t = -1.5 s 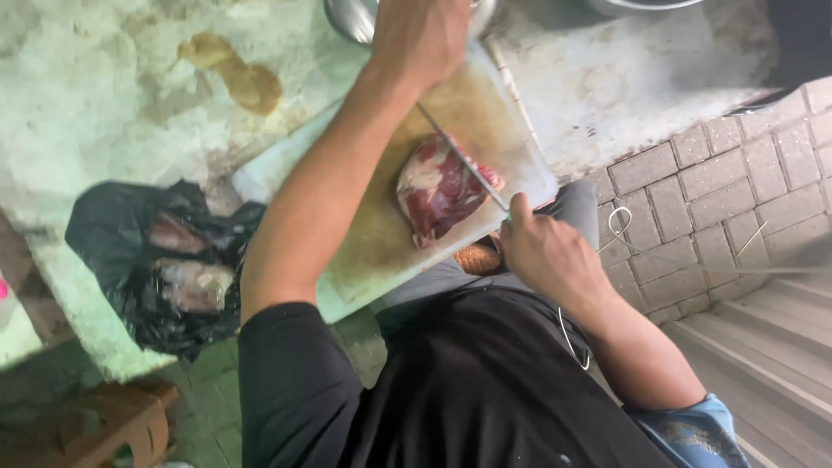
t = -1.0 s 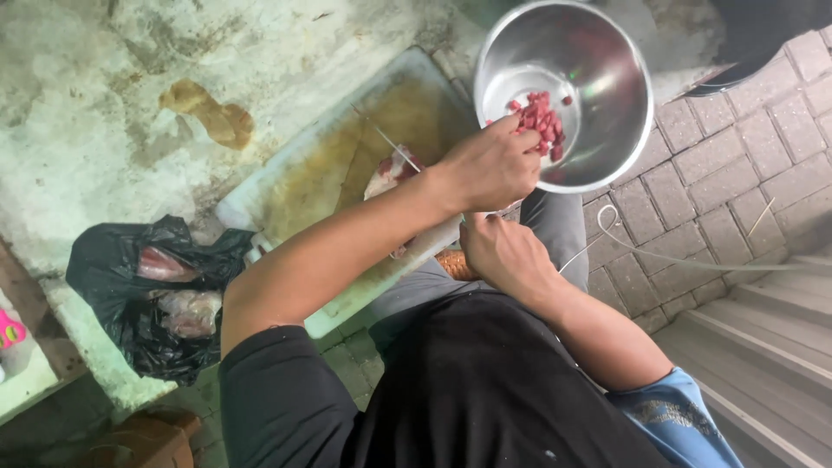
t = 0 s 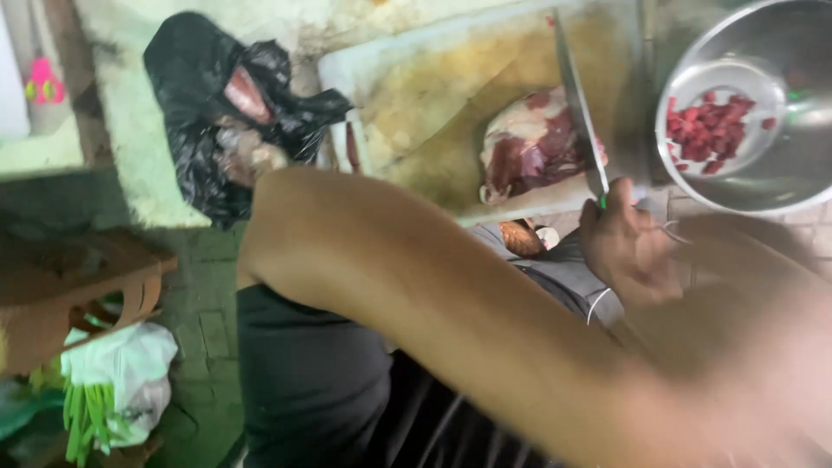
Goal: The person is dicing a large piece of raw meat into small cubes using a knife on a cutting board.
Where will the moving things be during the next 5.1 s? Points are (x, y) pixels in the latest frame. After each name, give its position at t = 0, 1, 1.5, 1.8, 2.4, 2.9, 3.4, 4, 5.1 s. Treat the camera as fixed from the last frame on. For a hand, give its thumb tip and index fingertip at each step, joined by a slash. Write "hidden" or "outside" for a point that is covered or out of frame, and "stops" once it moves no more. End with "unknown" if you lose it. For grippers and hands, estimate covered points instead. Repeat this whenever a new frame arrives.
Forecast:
large kitchen knife: (585, 130) (641, 133) (633, 154) (646, 126) (593, 139) (582, 134) (576, 144) (576, 150) (580, 123)
large fatty chunk of raw meat: (536, 146) (550, 136) (557, 147) (563, 133) (561, 128) (564, 126) (565, 126) (567, 122) (573, 121)
left hand: (658, 397)/(649, 342) (563, 163)/(493, 118) (573, 156)/(493, 116) (571, 163)/(509, 78) (556, 177)/(539, 95) (565, 167)/(534, 103) (559, 166)/(537, 101) (563, 160)/(541, 108) (565, 136)/(541, 116)
right hand: (573, 205)/(595, 198) (579, 196)/(588, 173) (577, 204)/(579, 195) (581, 187)/(589, 169) (593, 217)/(610, 204) (587, 210)/(601, 200) (584, 213)/(596, 208) (595, 219)/(611, 225) (599, 208)/(614, 212)

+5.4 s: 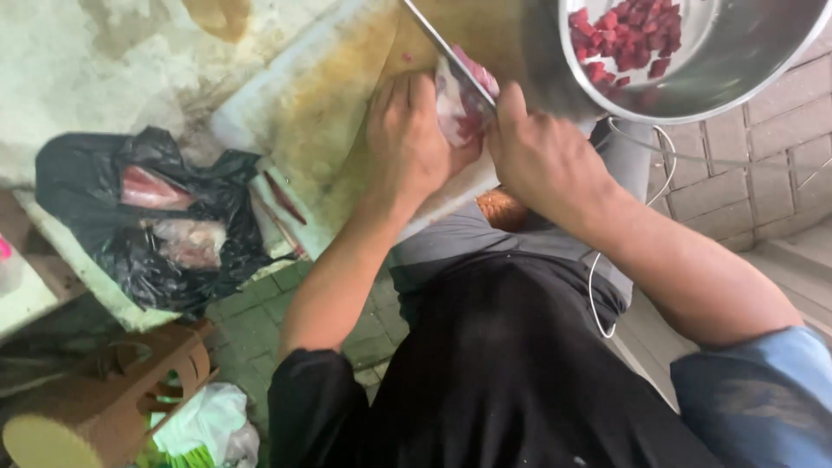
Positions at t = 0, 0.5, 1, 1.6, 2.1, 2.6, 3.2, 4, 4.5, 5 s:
large kitchen knife: (465, 72) (466, 87) (495, 111) (503, 137) (497, 137) (437, 59) (469, 87) (508, 127) (540, 144) (519, 162)
large fatty chunk of raw meat: (464, 97) (450, 91) (451, 83) (444, 113) (453, 134) (448, 107) (452, 98) (447, 108) (471, 126) (471, 118)
left hand: (484, 120)/(430, 103) (475, 130)/(422, 82) (474, 129)/(420, 84) (463, 126)/(418, 88) (477, 173)/(411, 91) (466, 160)/(405, 77) (483, 156)/(395, 66) (476, 163)/(401, 87) (465, 84)/(472, 44) (477, 66)/(487, 68)
right hand: (504, 128)/(514, 136) (522, 159)/(540, 158) (540, 179)/(553, 176) (548, 208)/(568, 204) (546, 211)/(559, 205) (509, 140)/(514, 127) (537, 152)/(530, 158) (550, 199)/(565, 185) (569, 216)/(581, 205) (564, 233)/(577, 220)

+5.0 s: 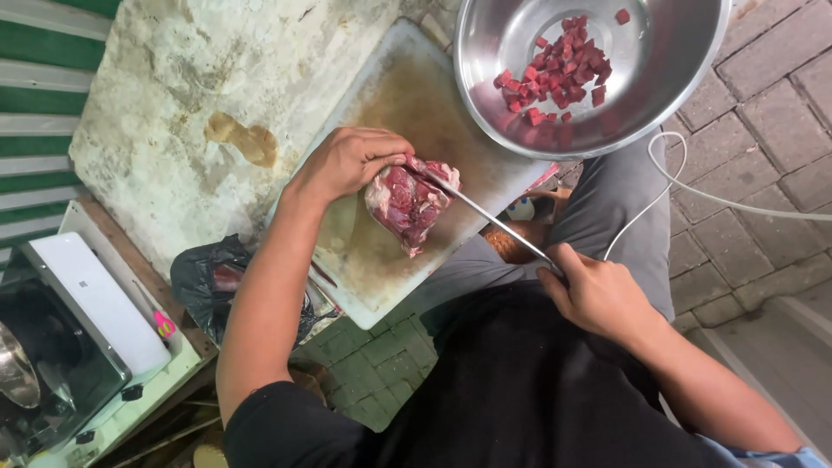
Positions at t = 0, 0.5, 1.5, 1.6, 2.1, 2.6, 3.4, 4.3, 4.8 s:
large kitchen knife: (487, 216) (467, 213) (419, 154) (407, 145) (446, 192) (391, 154) (394, 160) (445, 187) (482, 206)
large fatty chunk of raw meat: (410, 199) (403, 200) (396, 187) (393, 182) (402, 188) (407, 185) stops
left hand: (406, 158)/(418, 156) (361, 147)/(367, 124) (427, 226)/(358, 172) (426, 231)/(358, 171) (429, 222)/(355, 171) (435, 229)/(368, 171) (433, 226)/(368, 171) (426, 237)/(365, 173) (426, 235)/(366, 167)
right hand: (544, 276)/(557, 261) (541, 284)/(532, 249) (491, 231)/(502, 204) (475, 221)/(481, 189) (482, 241)/(492, 227) (461, 216)/(456, 183) (466, 213)/(458, 189) (493, 241)/(503, 225) (529, 264)/(546, 255)

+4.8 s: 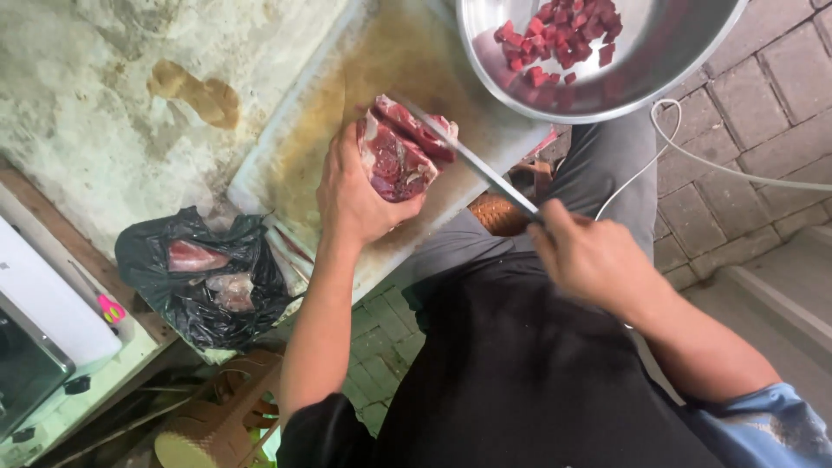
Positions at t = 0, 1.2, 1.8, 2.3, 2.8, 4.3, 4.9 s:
large kitchen knife: (484, 169) (384, 108) (450, 155) (389, 126) (398, 129) (483, 191) (463, 191)
large fatty chunk of raw meat: (403, 149) (402, 141) (392, 139) (387, 141) (391, 143) (388, 150) (397, 180)
left hand: (422, 202)/(353, 123) (427, 192)/(350, 114) (429, 183)/(347, 126) (428, 186)/(344, 127) (424, 186)/(342, 124) (373, 146)/(345, 142) (397, 153)/(347, 152)
right hand: (535, 232)/(553, 223) (450, 168)/(456, 143) (499, 194)/(513, 179) (465, 165)/(456, 138) (486, 167)/(481, 168) (542, 261)/(557, 250) (510, 256)/(523, 252)

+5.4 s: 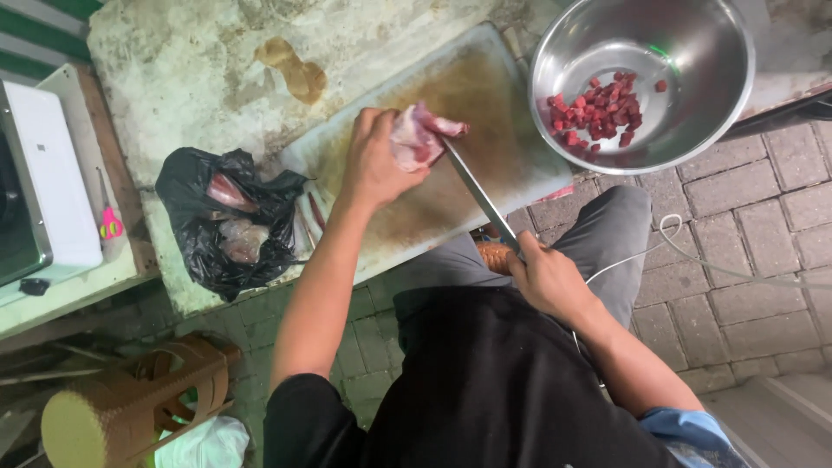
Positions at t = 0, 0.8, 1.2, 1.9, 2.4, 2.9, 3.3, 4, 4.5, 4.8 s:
large kitchen knife: (477, 192) (475, 161) (485, 167) (435, 105) (455, 123) (470, 145) (457, 130) (499, 116) (514, 71) (525, 71)
large fatty chunk of raw meat: (417, 138) (439, 149) (441, 148) (441, 143) (441, 142) (434, 145) (434, 147) (393, 120) (359, 133) (359, 133)
smaller lean slab of red meat: hidden hidden hidden hidden (455, 101) (455, 101) (455, 101) (359, 17) outside outside
left hand: (427, 175)/(396, 114) (442, 179)/(415, 128) (441, 177)/(415, 126) (458, 171)/(418, 121) (453, 171)/(413, 122) (450, 163)/(413, 115) (444, 169)/(412, 119) (388, 118)/(372, 108) outside outside
right hand: (510, 253)/(526, 251) (505, 220)/(519, 226) (508, 221)/(527, 224) (481, 167)/(495, 166) (506, 189)/(519, 175) (503, 193)/(512, 176) (494, 185)/(502, 181) (512, 176)/(521, 180) (507, 143)/(526, 143) (502, 148)/(504, 160)

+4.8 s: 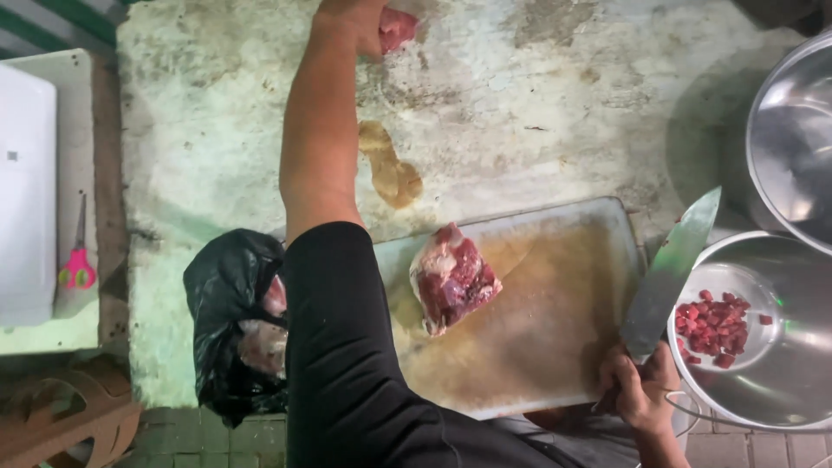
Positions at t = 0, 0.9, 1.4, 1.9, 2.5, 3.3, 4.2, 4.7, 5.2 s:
large kitchen knife: (663, 289) (662, 280) (639, 323) (625, 366) (599, 348) (612, 372) (591, 308) (608, 344) (588, 298)
smaller lean slab of red meat: (395, 29) (497, 184) (575, 354) (575, 354) (564, 342) (573, 352) (576, 347) (581, 353) (574, 347)
left hand: (385, 79)/(381, 23) (502, 221)/(497, 159) outside/(641, 434) outside (578, 381)/(539, 327) (571, 389)/(583, 353) (588, 391)/(589, 352) (595, 404)/(598, 365) (594, 393)/(587, 356)
right hand: (618, 355)/(620, 371) (619, 350)/(628, 359) (621, 407)/(633, 395) (621, 430)/(627, 417) (599, 416)/(603, 396) outside/(632, 424) (606, 404)/(605, 362) (626, 441)/(621, 391) (603, 391)/(604, 346)

